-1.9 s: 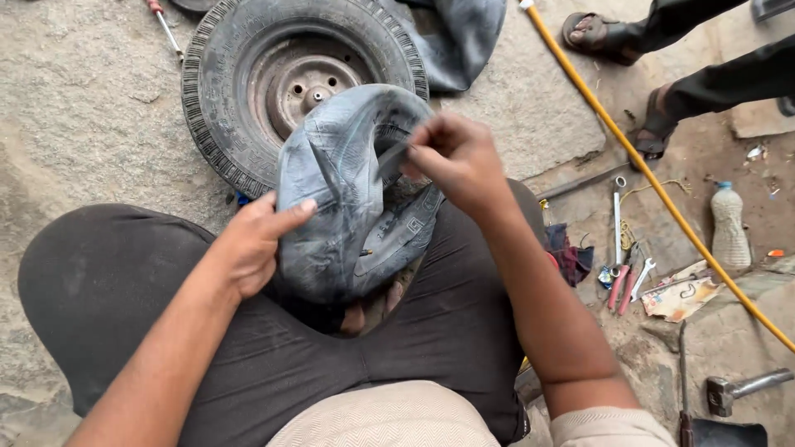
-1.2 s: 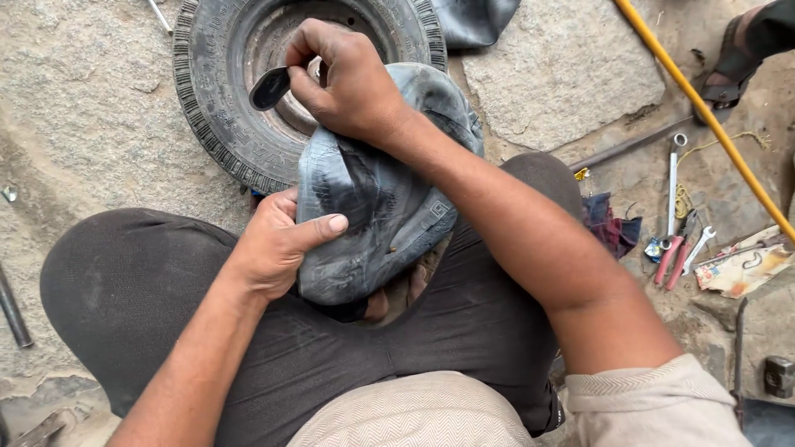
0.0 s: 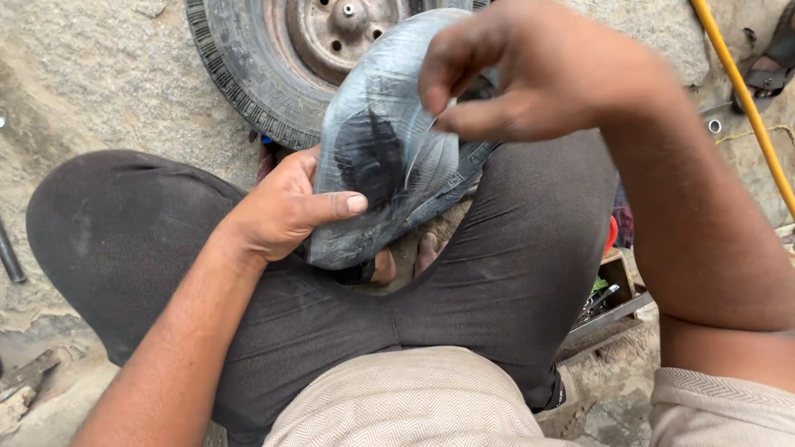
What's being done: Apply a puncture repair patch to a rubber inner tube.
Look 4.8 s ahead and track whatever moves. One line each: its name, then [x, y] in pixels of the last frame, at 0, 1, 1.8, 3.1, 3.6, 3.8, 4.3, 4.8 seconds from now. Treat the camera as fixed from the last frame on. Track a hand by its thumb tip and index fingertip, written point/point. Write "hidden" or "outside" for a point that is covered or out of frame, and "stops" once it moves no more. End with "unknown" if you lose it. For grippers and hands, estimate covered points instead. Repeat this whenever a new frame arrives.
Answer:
grey rubber inner tube: [391, 149] [380, 147] [371, 148] [395, 149] [394, 152] [392, 153] [375, 158] [383, 148]
oval repair patch: [420, 149] [384, 162] [384, 161] [368, 165] [361, 164] [369, 160] [345, 159] [357, 164]
left hand: [363, 201]/[379, 160] [366, 198]/[378, 163] [368, 199]/[379, 163] [362, 217]/[374, 166] [359, 224]/[376, 177] [358, 213]/[372, 166] [358, 159]/[364, 152] [359, 161]/[372, 158]
right hand: [441, 123]/[439, 111] [401, 131]/[392, 122] [386, 145]/[392, 120] [372, 170]/[455, 111] [358, 169]/[453, 89] [379, 159]/[425, 120] [364, 178]/[380, 148] [373, 167]/[393, 131]

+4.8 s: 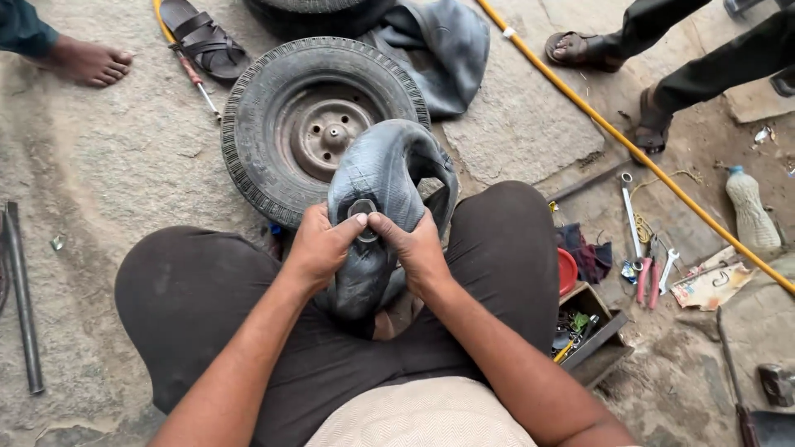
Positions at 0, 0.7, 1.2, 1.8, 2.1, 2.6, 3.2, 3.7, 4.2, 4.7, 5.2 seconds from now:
grey rubber inner tube: [379, 205] [387, 195] [387, 204] [382, 211] [383, 214] [404, 208] [401, 192] [396, 196] [391, 201] [396, 206] [383, 215]
oval repair patch: [363, 219] [372, 212] [375, 221] [372, 226] [370, 222] [384, 231] [386, 220] [380, 220] [373, 214] [382, 205] [370, 201]
left hand: [364, 216]/[372, 213] [369, 227]/[378, 220] [368, 233]/[373, 232] [369, 237]/[378, 229] [369, 207]/[373, 214] [382, 209]/[376, 212] [382, 235]/[392, 219] [376, 229]/[384, 213] [375, 234]/[387, 216] [374, 233]/[373, 193] unknown
right hand: [375, 216]/[384, 195] [368, 211]/[421, 173] [377, 204]/[414, 176] [371, 214]/[404, 174] [397, 208]/[395, 192] [390, 224]/[390, 209] [395, 206]/[391, 196] [389, 206]/[381, 198] [388, 217]/[381, 207] [384, 220]/[387, 202] [390, 213]/[392, 197]

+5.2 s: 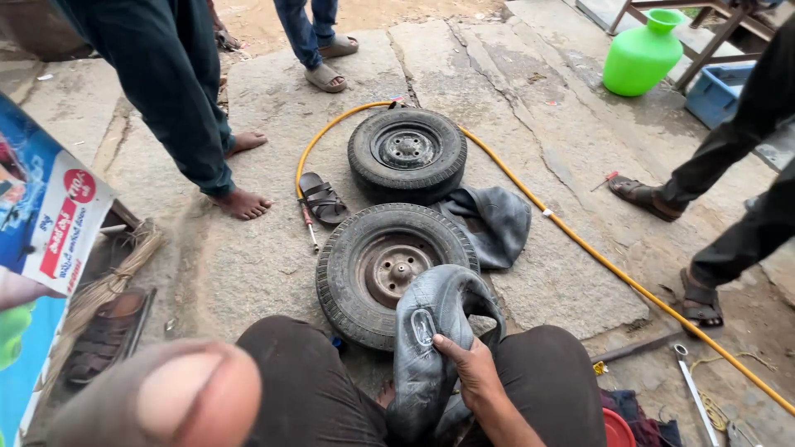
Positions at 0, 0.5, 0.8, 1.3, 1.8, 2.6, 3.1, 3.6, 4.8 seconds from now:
grey rubber inner tube: [432, 341] [441, 338] [450, 332] [451, 335] [454, 323] [460, 325] [460, 323] [461, 325] [454, 351]
oval repair patch: [422, 328] [426, 337] [435, 338] [438, 342] [443, 344] [446, 349] [446, 346] [448, 349] [440, 348]
left hand: [135, 330]/[198, 180] [429, 327]/[435, 327] [437, 344]/[446, 339] [436, 361]/[450, 347] [441, 359]/[456, 342] [443, 365]/[459, 339] [444, 367]/[460, 346] [444, 366]/[459, 346] [447, 362]/[449, 341]
right hand: [438, 339]/[441, 327] [440, 344]/[443, 335] [444, 335]/[469, 330] [432, 340]/[484, 307] [444, 327]/[487, 304] [446, 331]/[486, 308] [446, 334]/[487, 305] [448, 337]/[494, 302] [736, 199]/[680, 187]

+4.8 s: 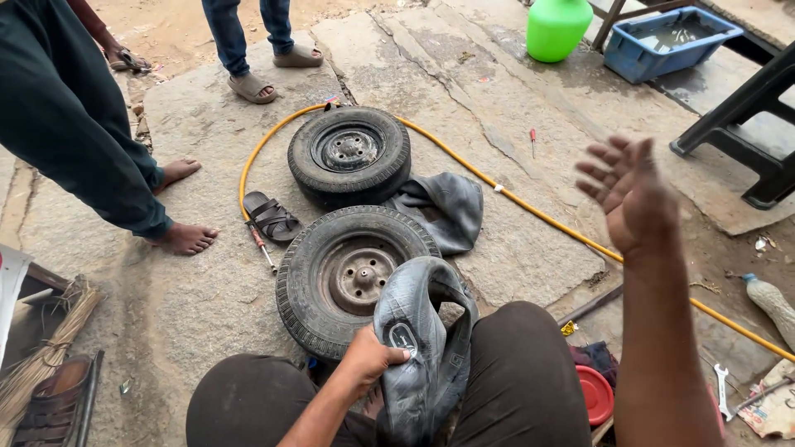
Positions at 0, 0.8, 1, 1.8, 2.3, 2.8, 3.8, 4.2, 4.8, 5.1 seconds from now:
grey rubber inner tube: [416, 341] [414, 336] [416, 343] [416, 341] [416, 337] [415, 356] [420, 325] [423, 322] [420, 325] [415, 324]
oval repair patch: [402, 341] [403, 340] [405, 342] [404, 340] [403, 346] [398, 345] [406, 353] [416, 354] [408, 358] [399, 357]
left hand: [411, 354]/[411, 333] [409, 347]/[409, 343] [410, 349]/[409, 344] [406, 337]/[411, 338] [399, 328]/[408, 337] [399, 331]/[404, 334] [407, 336]/[401, 336] [417, 338]/[421, 344] [402, 331]/[414, 342] [396, 336]/[398, 337]
right hand: [637, 146]/[592, 143] [307, 159]/[266, 170] [341, 202]/[307, 224] [414, 232]/[393, 231] [507, 144]/[502, 153] [309, 169]/[253, 190] [413, 343]/[416, 339] [419, 334]/[424, 330] [409, 343]/[426, 333] [406, 378]/[442, 336]

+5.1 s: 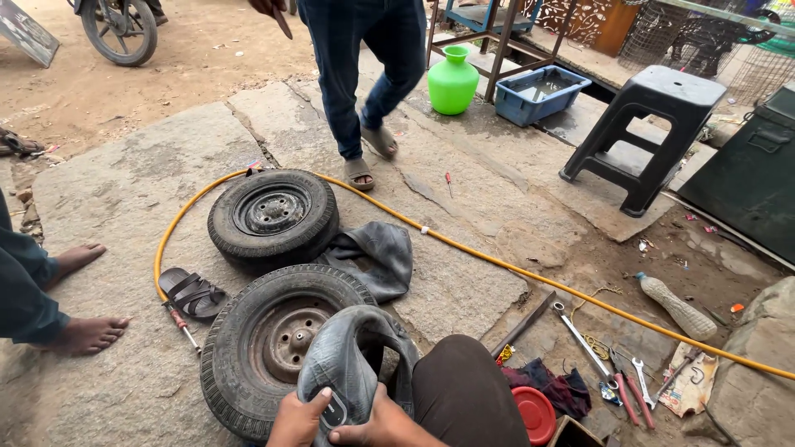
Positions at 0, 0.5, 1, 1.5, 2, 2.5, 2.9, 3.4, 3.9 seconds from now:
grey rubber inner tube: [345, 372] [350, 395] [304, 371] [332, 371] [353, 359] [365, 358] [383, 357] [383, 350] [405, 329]
oval repair patch: [333, 411] [334, 405] [270, 390] [316, 387] [337, 349] [367, 334] [385, 336] [383, 336] [419, 331]
wooden block: hidden hidden [490, 436] [485, 427] [578, 373] [381, 318] [396, 327] stops
left hand: [329, 389]/[333, 389] [340, 402]/[336, 392] [278, 405]/[271, 418] [320, 393]/[318, 379] [339, 354]/[338, 347] [373, 332]/[366, 336] [386, 330]/[368, 335] [385, 325]/[378, 299] [405, 347]/[387, 313]
right hand: [337, 432]/[374, 379] [530, 386]/[530, 382] outside outside [561, 391]/[557, 376] [409, 367]/[416, 332] [429, 373]/[434, 330] [436, 365]/[441, 324] [409, 354]/[415, 305]

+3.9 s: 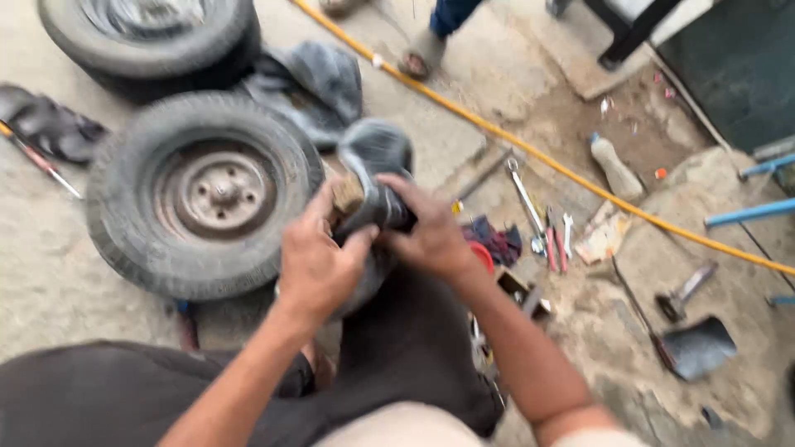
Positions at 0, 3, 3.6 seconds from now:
grey rubber inner tube: [370, 205] [289, 225] [302, 227]
oval repair patch: [388, 209] [262, 235] [277, 233]
wooden block: [353, 199] [336, 217] [346, 214]
left hand: [371, 229]/[348, 185] [258, 229]/[250, 218] [289, 248]/[279, 235]
right hand: [372, 233]/[383, 174] [474, 306]/[477, 310] [477, 306]/[493, 305]

